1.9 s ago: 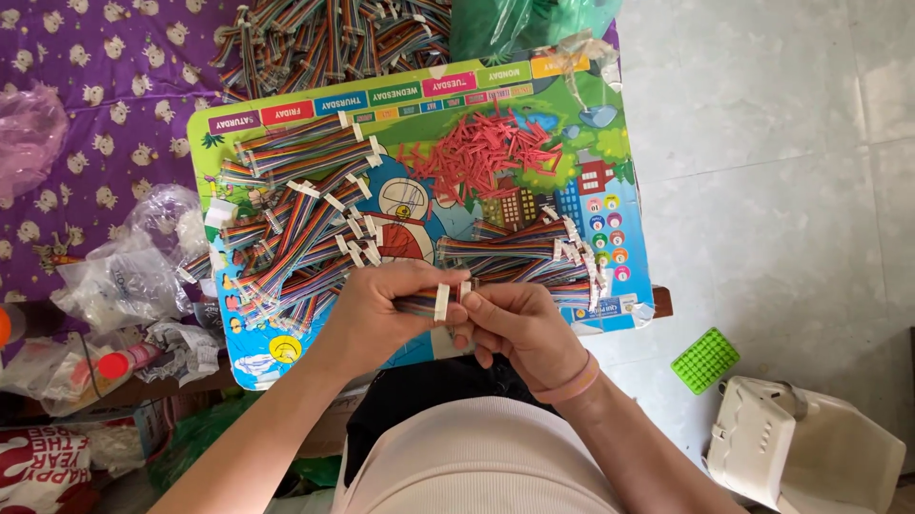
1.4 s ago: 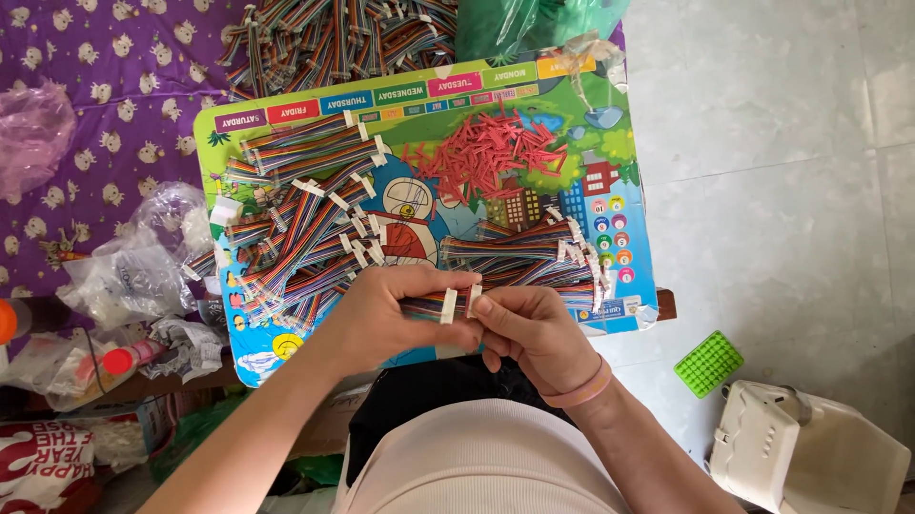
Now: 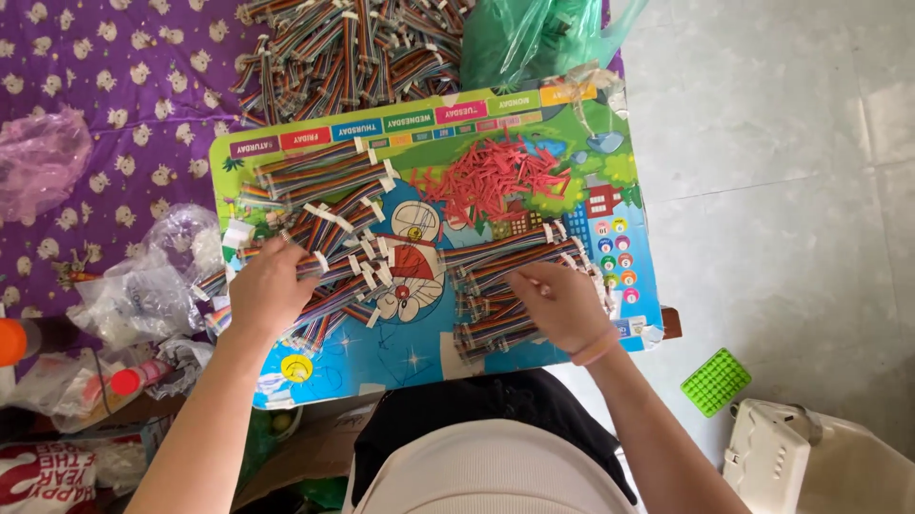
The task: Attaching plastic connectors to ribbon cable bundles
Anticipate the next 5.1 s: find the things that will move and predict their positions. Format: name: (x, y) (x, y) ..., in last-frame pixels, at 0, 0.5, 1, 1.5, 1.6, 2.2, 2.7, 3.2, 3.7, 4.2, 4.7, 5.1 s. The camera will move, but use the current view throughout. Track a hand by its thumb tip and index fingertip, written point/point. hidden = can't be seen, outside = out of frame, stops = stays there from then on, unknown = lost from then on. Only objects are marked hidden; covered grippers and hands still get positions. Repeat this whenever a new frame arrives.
rainbow ribbon cable with white connector: (300, 268) (324, 265) (496, 289) (495, 277) (491, 273) (492, 273) (468, 283) (449, 274) (447, 276) (449, 289) stops
rainbow ribbon cable with white connector: hidden (344, 224) (453, 287) (485, 212) (483, 204) (498, 235) (475, 286) (447, 260) (455, 290) (450, 309) stops
left hand: (318, 283)/(307, 264) (348, 273)/(340, 253) (478, 293)/(480, 297) (519, 221)/(513, 205) (512, 212)/(505, 198) (520, 242)/(525, 242) (500, 294)/(519, 267) (489, 283)/(499, 240) (483, 300)/(496, 257) (476, 310)/(499, 277) (489, 312)/(501, 275) (489, 315)/(497, 276)
right hand: (514, 279)/(508, 273) (510, 270)/(501, 261) (522, 290)/(514, 275) (528, 293)/(526, 273) (530, 283)/(525, 275) (518, 252)/(511, 250) (507, 283)/(501, 274) (497, 276)/(502, 269) (506, 288)/(503, 278) (503, 294)/(490, 288) (497, 302)/(486, 293) (493, 297)/(483, 293)

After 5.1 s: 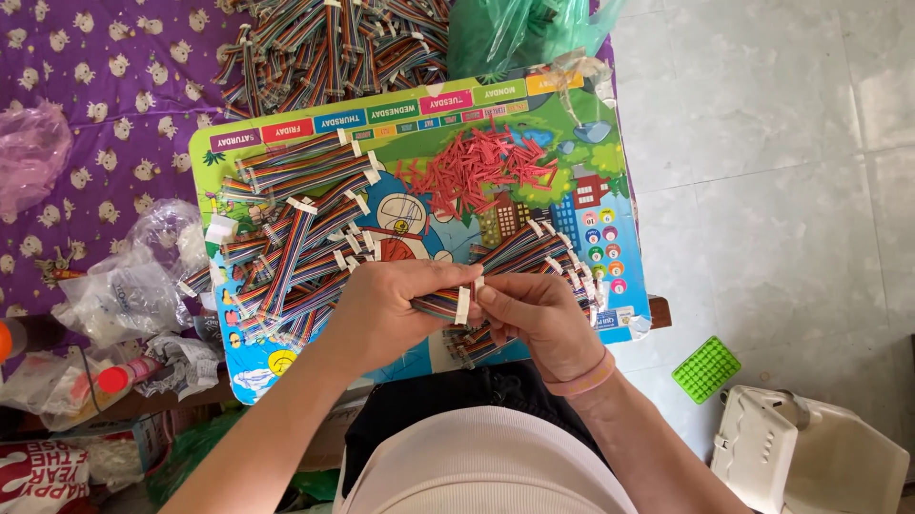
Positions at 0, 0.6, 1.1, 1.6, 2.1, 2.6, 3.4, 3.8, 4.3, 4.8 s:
rainbow ribbon cable with white connector: (432, 288) (423, 300) (499, 296) hidden hidden hidden hidden hidden hidden hidden
rainbow ribbon cable with white connector: (432, 303) (419, 304) (270, 259) (436, 298) (433, 306) (426, 317) (425, 273) (392, 261) (409, 259) (418, 260)
rainbow ribbon cable with white connector: (286, 258) (286, 258) (292, 230) (388, 303) (410, 225) (412, 228) (437, 282) (441, 295) stops
left hand: (471, 311)/(479, 271) (464, 322)/(472, 285) (312, 255)/(282, 247) (415, 319)/(412, 311) (432, 234)/(419, 224) (429, 234)/(418, 219) (458, 279)/(483, 246) (459, 305)/(485, 262) (461, 292)/(490, 267) (470, 290)/(494, 259)
right hand: (476, 293)/(467, 289) (470, 310)/(460, 305) (553, 283)/(547, 289) (467, 292)/(461, 275) (489, 292)/(481, 277) (475, 298)/(468, 293) (482, 270)/(473, 266) (482, 285)/(486, 237) (484, 287)/(469, 277) (487, 283)/(475, 280)

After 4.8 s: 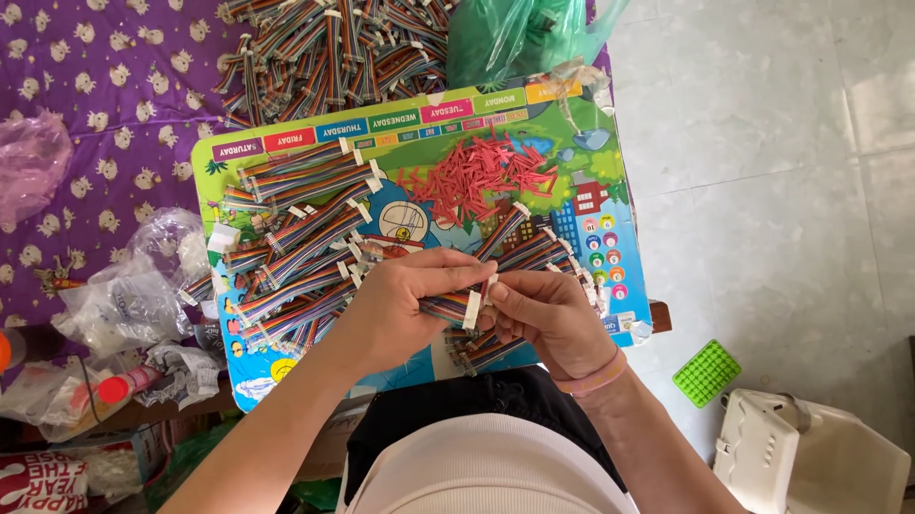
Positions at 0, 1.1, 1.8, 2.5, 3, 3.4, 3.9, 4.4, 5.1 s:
rainbow ribbon cable with white connector: (422, 268) (504, 301) hidden hidden hidden hidden hidden hidden hidden
rainbow ribbon cable with white connector: (440, 306) (295, 232) (419, 286) (478, 254) (446, 251) (432, 262) (432, 268) (431, 276) (441, 267)
rainbow ribbon cable with white connector: hidden (323, 217) (390, 262) (481, 215) (439, 256) (430, 276) (431, 282) (432, 290) (432, 273)
left hand: (475, 298)/(498, 267) (323, 231)/(306, 223) (409, 273)/(429, 267) (492, 226)/(510, 210) (464, 281)/(477, 240) (453, 282)/(469, 253) (465, 280)/(482, 249) (472, 298)/(484, 261) (465, 280)/(480, 254)
right hand: (491, 291)/(478, 287) (562, 288)/(557, 297) (461, 272)/(456, 265) (504, 241)/(494, 239) (478, 248)/(467, 255) (474, 271)/(477, 238) (487, 274)/(473, 262) (481, 280)/(470, 265) (499, 276)/(487, 264)

